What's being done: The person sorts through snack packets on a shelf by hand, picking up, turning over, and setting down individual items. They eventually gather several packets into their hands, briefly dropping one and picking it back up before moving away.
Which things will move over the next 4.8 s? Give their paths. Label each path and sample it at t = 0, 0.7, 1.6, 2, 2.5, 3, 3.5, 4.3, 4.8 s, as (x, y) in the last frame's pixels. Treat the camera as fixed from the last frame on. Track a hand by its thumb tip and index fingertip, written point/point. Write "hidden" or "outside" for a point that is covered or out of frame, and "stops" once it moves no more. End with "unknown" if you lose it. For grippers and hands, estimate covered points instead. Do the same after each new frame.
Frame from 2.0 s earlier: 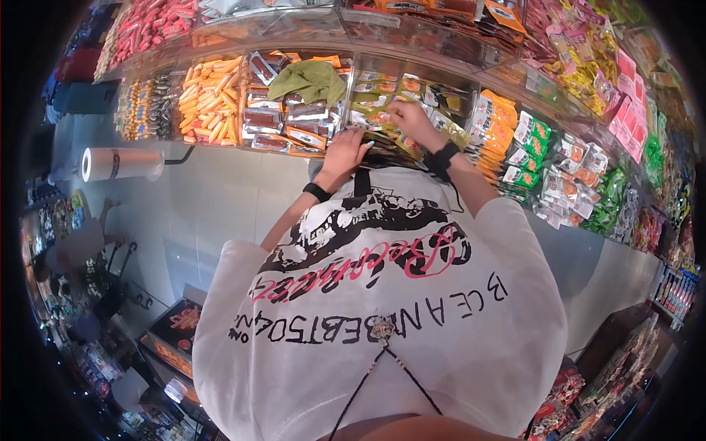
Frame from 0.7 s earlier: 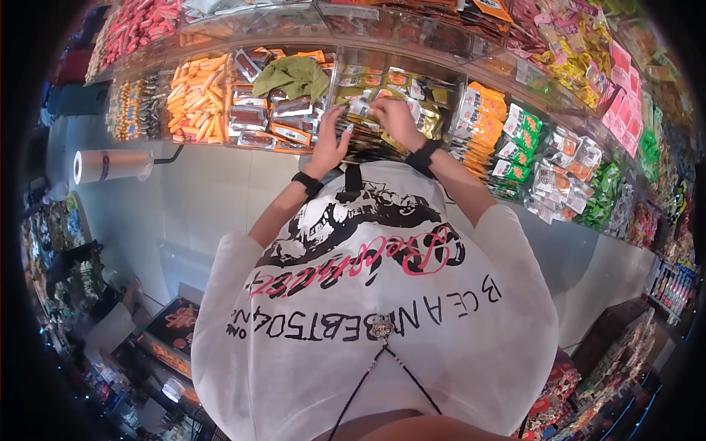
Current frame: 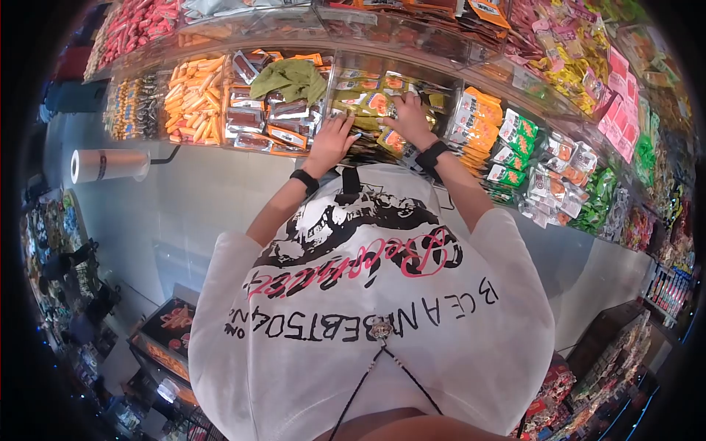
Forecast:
gold and white snack packet: (392, 140) hidden (379, 125) (390, 133) (391, 115) (369, 108) (375, 107) hidden hidden
left hand: (355, 135)/(354, 115) (370, 145)/(372, 137) (355, 118)/(355, 100) (359, 136)/(367, 118) (361, 128)/(361, 125) (357, 120)/(358, 100) (351, 141)/(354, 121) (336, 118)/(331, 99) (361, 129)/(360, 105)
right hand: (383, 120)/(392, 98) (383, 129)/(384, 108) (367, 120)/(371, 114) (398, 138)/(406, 131) (405, 114)/(407, 113) (374, 104)/(373, 102) (409, 148)/(417, 138) (347, 116)/(349, 113) (431, 100)/(433, 90)

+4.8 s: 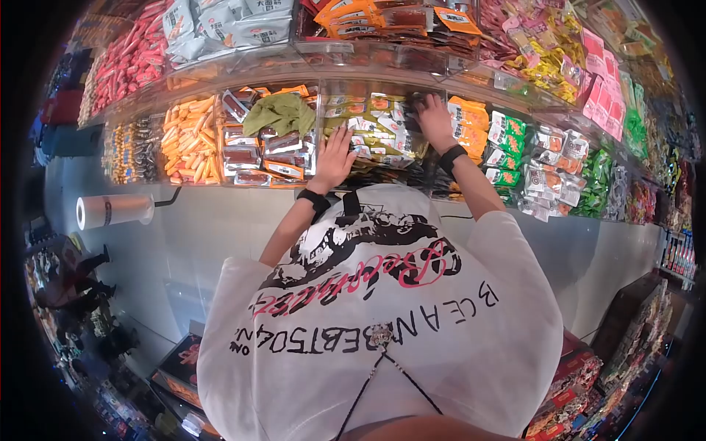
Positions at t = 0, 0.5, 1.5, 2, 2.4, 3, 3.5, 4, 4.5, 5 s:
gold and white snack packet: hidden (377, 120) (328, 177) (309, 182) (329, 155) (347, 133) hidden hidden hidden hidden
gold and white snack packet: hidden hidden hidden hidden hidden hidden hidden hidden (344, 119) (349, 136)
left hand: (354, 154)/(349, 131) (360, 131)/(356, 113) (314, 174)/(314, 157) (297, 180)/(295, 165) (312, 148)/(307, 133) (335, 127)/(337, 121) (357, 150)/(361, 130) (354, 159)/(351, 133) (335, 158)/(308, 138) (338, 138)/(318, 117)
right hand: (418, 115)/(418, 105) (401, 112)/(402, 116) (346, 122)/(343, 104) (346, 137)/(339, 129) (329, 136)/(321, 126) (358, 132)/(362, 128) (402, 109)/(408, 101) (413, 112)/(413, 110) (365, 121)/(362, 119) (358, 140)/(356, 133)

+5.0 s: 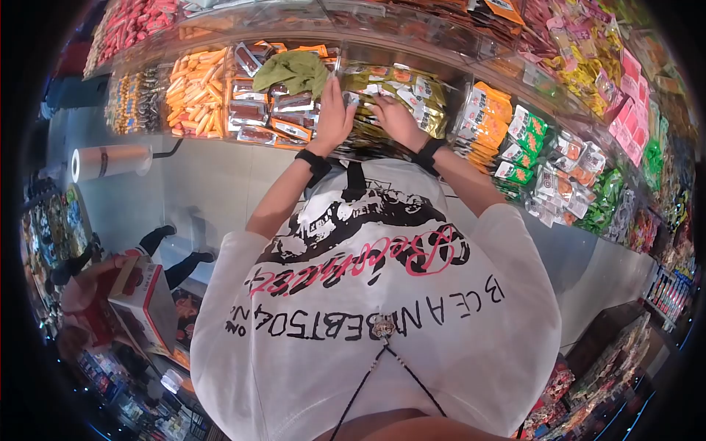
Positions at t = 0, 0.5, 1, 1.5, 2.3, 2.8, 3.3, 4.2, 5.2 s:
gold and white snack packet: hidden hidden hidden (384, 89) (369, 94) (356, 69) (347, 83) (333, 49) (329, 100)
gold and white snack packet: hidden hidden hidden hidden (395, 98) (401, 70) (394, 74) (364, 90) (333, 105)
left hand: (353, 104)/(335, 79) (397, 120)/(396, 97) (386, 132)/(383, 96) (367, 116)/(349, 83) (356, 100)/(357, 79) (358, 90)/(356, 92) (349, 101)/(349, 96) (335, 61)/(327, 52) (331, 102)/(331, 94)
right hand: (374, 110)/(372, 101) (414, 117)/(417, 115) (403, 130)/(405, 122) (405, 89)/(412, 89) (386, 87)/(395, 96) (425, 56)/(412, 55) (409, 59)/(402, 57) (373, 101)/(380, 115) (413, 97)/(431, 83)

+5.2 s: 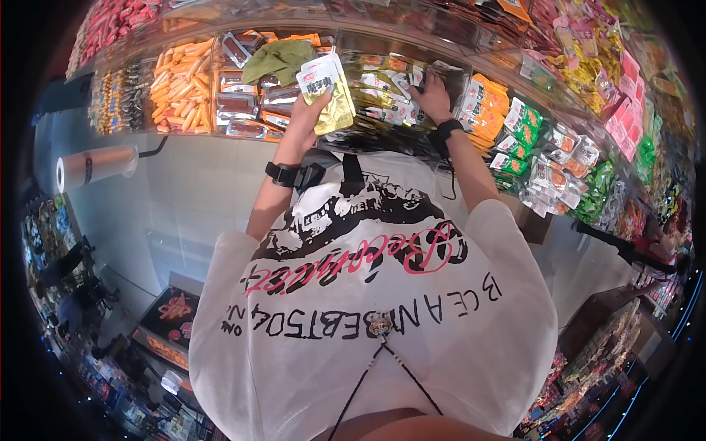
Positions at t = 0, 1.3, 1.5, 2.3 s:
gold and white snack packet: (324, 92) (324, 99) (309, 106) (350, 113)
gold and white snack packet: (329, 97) (327, 104) (312, 110) (353, 118)
left hand: (327, 94)/(327, 85) (319, 89)/(327, 83) (305, 98)/(317, 92) (349, 92)/(355, 85)
right hand: (409, 88)/(427, 73) (401, 73)/(412, 59) (435, 81)/(439, 72) (346, 65)/(352, 47)

